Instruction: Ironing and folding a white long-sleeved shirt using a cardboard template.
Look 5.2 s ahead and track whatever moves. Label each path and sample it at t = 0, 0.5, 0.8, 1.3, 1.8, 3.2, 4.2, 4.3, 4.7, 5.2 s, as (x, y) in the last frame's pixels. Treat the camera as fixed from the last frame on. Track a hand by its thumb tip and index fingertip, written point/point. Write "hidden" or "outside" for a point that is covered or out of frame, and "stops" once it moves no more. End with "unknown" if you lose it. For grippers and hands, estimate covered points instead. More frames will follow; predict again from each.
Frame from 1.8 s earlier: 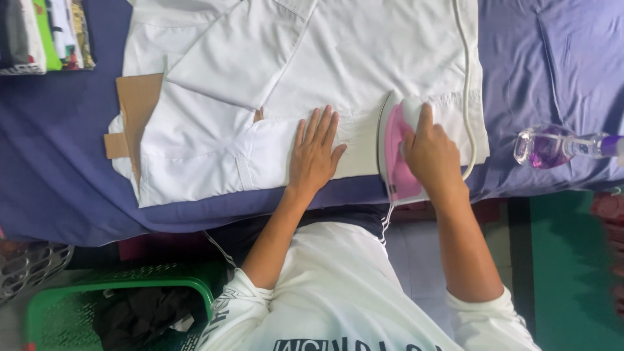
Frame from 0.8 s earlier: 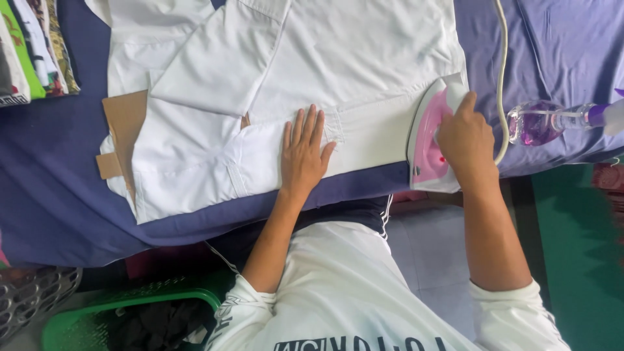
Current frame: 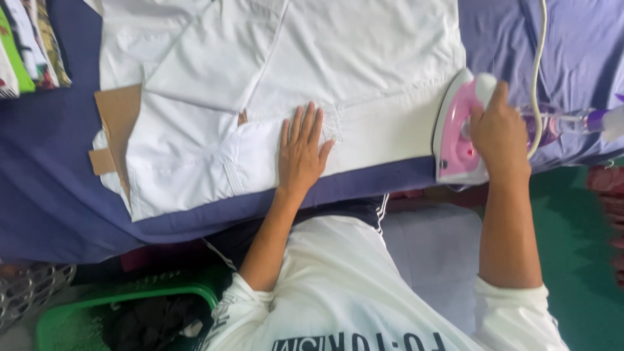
pink and white iron: (460, 132) (466, 129) (384, 161) (425, 160) (433, 154) (244, 181) (173, 208) (173, 207) (199, 228) (257, 176)
white long-sleeved shirt: (283, 93) (283, 93) (283, 93) (283, 93) (283, 93) (282, 99) (301, 92) stops
left hand: (333, 140)/(319, 108) (325, 136)/(315, 107) (319, 132)/(312, 102) (352, 163)/(323, 109) (350, 156)/(321, 107) (152, 203)/(130, 204) (105, 244)/(102, 246) (104, 250)/(101, 251) (90, 245)/(89, 239) (165, 168)/(156, 157)
right hand: (480, 108)/(504, 90) (471, 122)/(483, 84) (392, 149)/(403, 113) (436, 143)/(461, 122) (439, 132)/(463, 108) (245, 176)/(230, 138) (183, 211)/(145, 192) (182, 213)/(145, 193) (203, 218)/(171, 192) (256, 173)/(237, 140)

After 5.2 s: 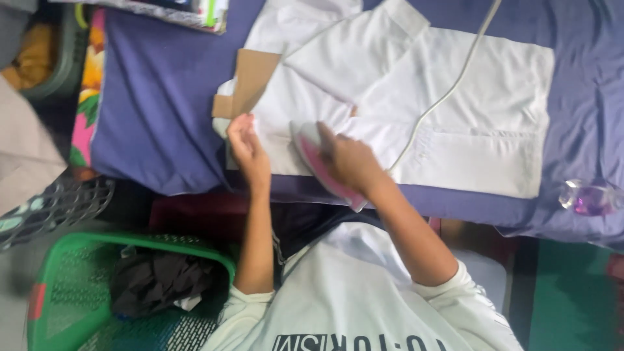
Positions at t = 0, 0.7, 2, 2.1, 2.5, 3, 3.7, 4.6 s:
pink and white iron: (326, 164) outside (586, 82) stops
white long-sleeved shirt: (390, 107) (390, 107) (390, 107) (379, 106) (369, 101) (372, 110) (374, 112) (371, 119)
left hand: (252, 127)/(246, 115) (289, 134)/(285, 114) (311, 132)/(309, 121) (291, 137)/(290, 126) (248, 134)/(258, 126) (238, 132)/(260, 130) (241, 137)/(251, 146) (251, 170)/(250, 178)
right hand: (326, 160)/(319, 126) (603, 106)/outside (388, 24)/(404, 3) (400, 22)/outside (466, 63)/(474, 67) (519, 153)/(524, 167) (486, 153)/(522, 128) (497, 170)/(516, 145)

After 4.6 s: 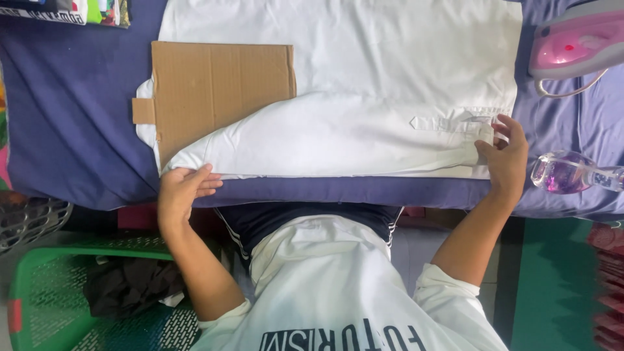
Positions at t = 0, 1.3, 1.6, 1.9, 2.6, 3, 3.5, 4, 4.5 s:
white long-sleeved shirt: (336, 98) (344, 87) (344, 87) (344, 87) (330, 100) (328, 98) (327, 100) (330, 100) (330, 77)
left hand: (207, 165)/(210, 173) (323, 137)/(327, 100) (344, 153)/(353, 117) (343, 146)/(353, 111) (177, 164)/(173, 175) (178, 162)/(161, 164) (147, 170)/(148, 171) (156, 172)/(147, 166) (211, 154)/(208, 135)
right hand: (478, 145)/(498, 116) (424, 121)/(441, 90) (406, 123)/(417, 94) (407, 117)/(418, 90) (467, 148)/(481, 138) (485, 136)/(488, 129) (494, 146)/(510, 141) (473, 147)/(508, 142) (465, 140)/(492, 126)

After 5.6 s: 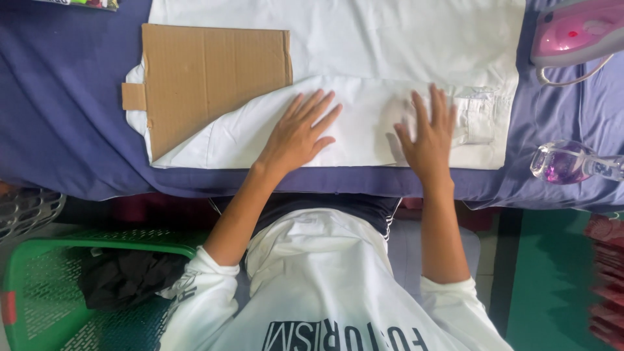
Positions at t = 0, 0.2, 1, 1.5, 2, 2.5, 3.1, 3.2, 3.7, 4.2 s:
white long-sleeved shirt: (333, 80) (333, 80) (333, 80) (333, 80) (338, 69) (329, 96) (312, 69) (310, 74) (319, 83) (323, 89)
left hand: (335, 140)/(344, 108) (337, 129)/(343, 94) (334, 132)/(339, 96) (319, 98)/(324, 72) outside unknown
right hand: (392, 127)/(409, 94) (378, 116)/(395, 81) (408, 106)/(429, 79) (409, 100)/(431, 73) (447, 47)/(448, 36) (462, 16)/outside (473, 56)/(469, 37) (468, 68)/(465, 52) (468, 89)/(467, 75) (485, 94)/(479, 75)

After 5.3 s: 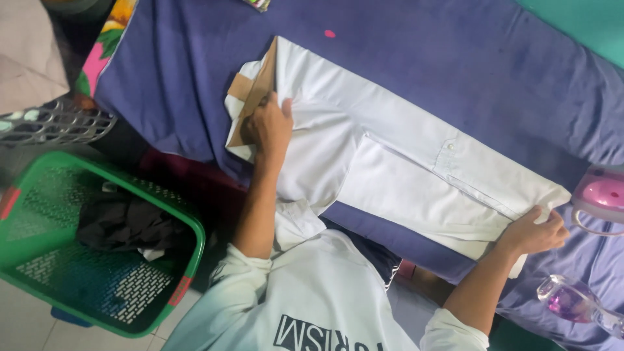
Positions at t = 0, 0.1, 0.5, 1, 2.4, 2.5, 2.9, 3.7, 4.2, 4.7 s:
pink and white iron: (602, 193) (602, 193) (602, 193) (602, 193) (602, 193) (602, 193) (602, 193) (602, 193) (602, 193) outside
white long-sleeved shirt: (385, 161) (387, 156) (384, 157) (389, 149) (388, 156) (388, 156) (377, 153) (382, 146) (383, 156) (383, 156)
left hand: (288, 101)/(276, 103) (286, 100)/(276, 102) (286, 101)/(276, 105) (285, 96)/(275, 103) (407, 165)/(431, 148) (418, 213)/(445, 200) (417, 224)/(442, 218) (387, 215)/(412, 197) (419, 223)/(446, 210) (377, 136)/(398, 123)
right hand: (541, 208)/(550, 211) (542, 205)/(550, 208) (540, 206)/(550, 210) (545, 208)/(558, 209) (502, 212)/(511, 204) (502, 222)/(516, 216) (505, 229)/(520, 225) (509, 228)/(524, 226) (581, 211)/(621, 227) outside

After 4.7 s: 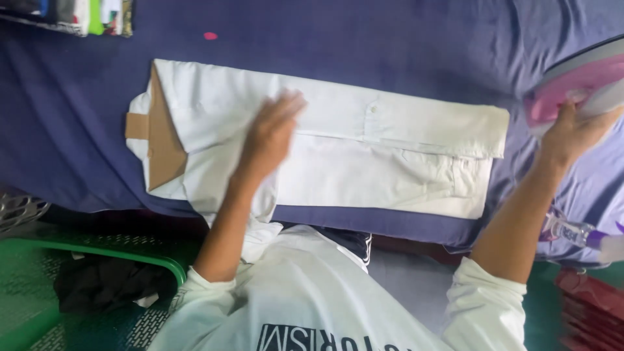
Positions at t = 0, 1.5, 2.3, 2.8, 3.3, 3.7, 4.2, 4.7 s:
pink and white iron: (575, 88) (246, 93) (208, 67) (291, 64) (330, 70) (417, 110) (472, 109) (438, 107)
left hand: (291, 125)/(304, 106) (180, 85)/(152, 56) (189, 122)/(173, 102) (210, 76)/(194, 52) (231, 74)/(217, 48) (316, 86)/(314, 55) (317, 96)/(310, 66) (318, 96)/(316, 68)
right hand: (573, 99)/(615, 88) (270, 83)/(252, 54) (211, 45)/(204, 18) (305, 43)/(306, 9) (329, 48)/(336, 36) (412, 103)/(409, 83) (475, 95)/(478, 70) (433, 98)/(437, 72)

